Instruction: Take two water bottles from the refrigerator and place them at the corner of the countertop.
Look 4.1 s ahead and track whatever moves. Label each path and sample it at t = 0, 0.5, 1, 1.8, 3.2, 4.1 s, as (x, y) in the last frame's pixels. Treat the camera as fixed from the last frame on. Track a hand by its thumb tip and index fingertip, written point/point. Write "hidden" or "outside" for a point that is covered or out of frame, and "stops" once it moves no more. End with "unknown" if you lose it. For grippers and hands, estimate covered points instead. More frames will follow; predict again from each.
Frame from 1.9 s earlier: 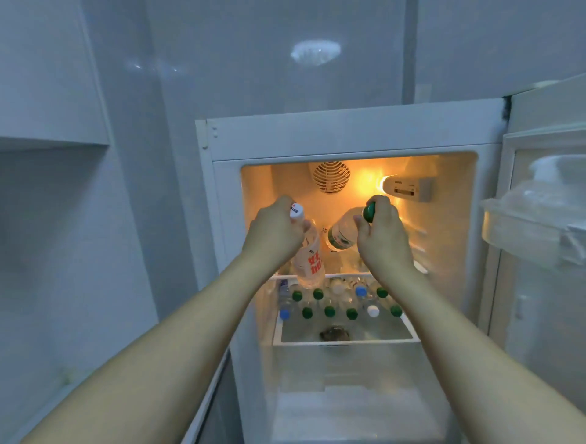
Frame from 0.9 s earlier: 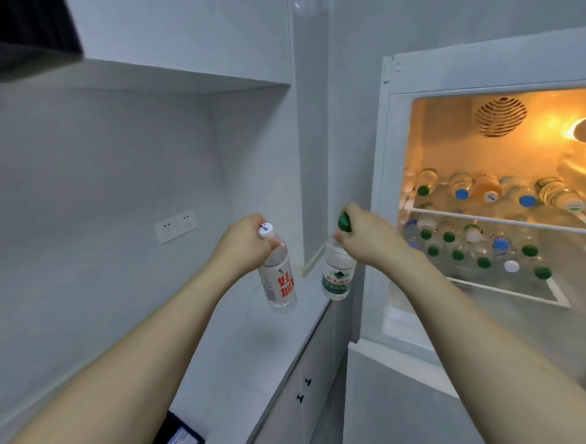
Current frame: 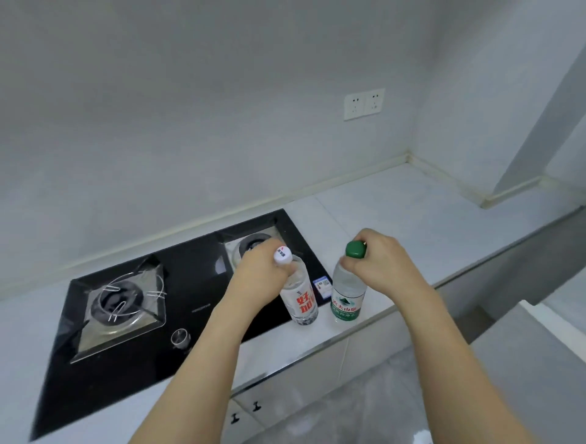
clear bottle with white cap and red lettering: (297, 290) (109, 357) outside outside outside outside
green-capped water bottle: (349, 286) (226, 307) (28, 387) outside outside outside
left hand: (294, 262)/(290, 257) (104, 322)/(95, 310) outside outside outside outside
right hand: (345, 258)/(354, 252) (185, 295)/(193, 285) outside outside outside outside

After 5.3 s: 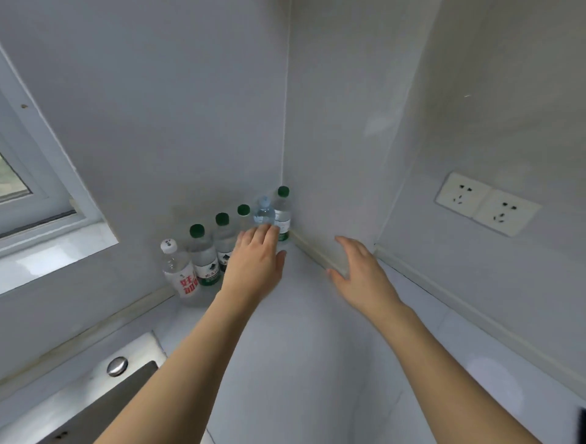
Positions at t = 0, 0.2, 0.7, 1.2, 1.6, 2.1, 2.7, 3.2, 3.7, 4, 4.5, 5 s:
left hand: (281, 252)/(273, 232) (359, 271)/(351, 246) outside outside unknown
right hand: (330, 266)/(337, 234) (410, 290)/(418, 257) outside unknown

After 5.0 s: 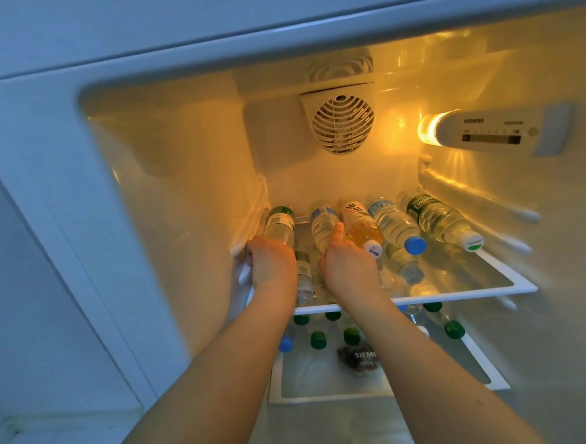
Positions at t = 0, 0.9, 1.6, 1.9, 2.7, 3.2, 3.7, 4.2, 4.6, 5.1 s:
green-capped water bottle: (278, 230) (282, 258) (260, 345) outside hidden hidden hidden hidden hidden hidden
blue-capped water bottle: (327, 230) (351, 256) (365, 328) outside outside hidden hidden hidden hidden hidden
left hand: (268, 257)/(269, 260) (297, 237)/(279, 215) (256, 240)/(216, 233) outside unknown
right hand: (332, 246)/(343, 212) (376, 241)/(397, 237) (404, 236)/(439, 222) (322, 432)/(363, 434) outside unknown

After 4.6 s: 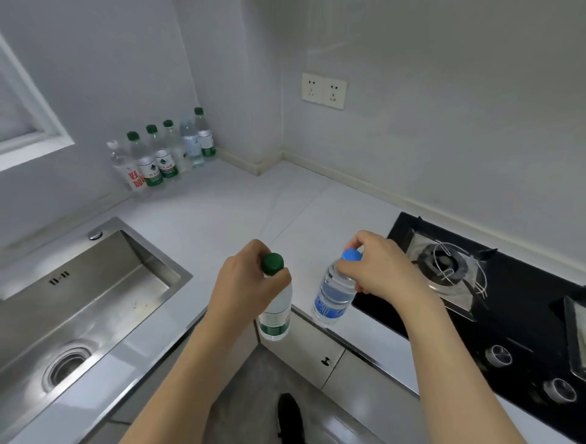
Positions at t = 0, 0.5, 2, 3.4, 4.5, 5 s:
green-capped water bottle: (275, 300) (240, 202) (191, 124) (195, 112) hidden hidden
blue-capped water bottle: (336, 289) (280, 185) (200, 115) (207, 105) hidden hidden
left hand: (282, 268)/(272, 263) (241, 191)/(231, 187) (197, 124)/(193, 123) (246, 119)/(244, 109) (439, 167)/(453, 151) outside
right hand: (340, 263)/(347, 255) (285, 185)/(289, 179) (207, 120)/(210, 118) (272, 122)/(279, 108) (466, 190)/(495, 175) outside

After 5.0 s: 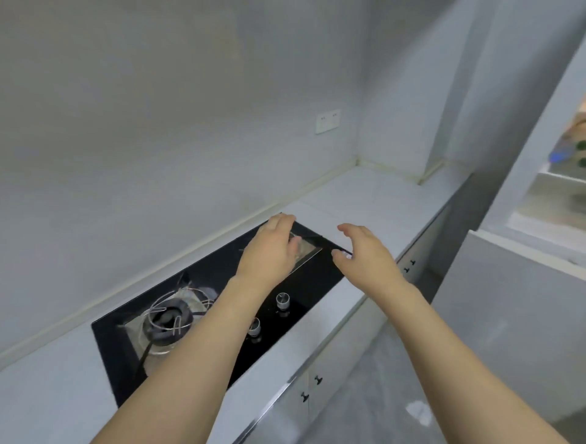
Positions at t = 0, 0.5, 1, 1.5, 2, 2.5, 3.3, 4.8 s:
left hand: (296, 236)/(293, 216) (418, 215)/(414, 198) (483, 173)/(481, 162) outside outside outside outside outside
right hand: (335, 248)/(340, 223) (455, 234)/(459, 213) (512, 187)/(519, 174) outside outside outside outside outside

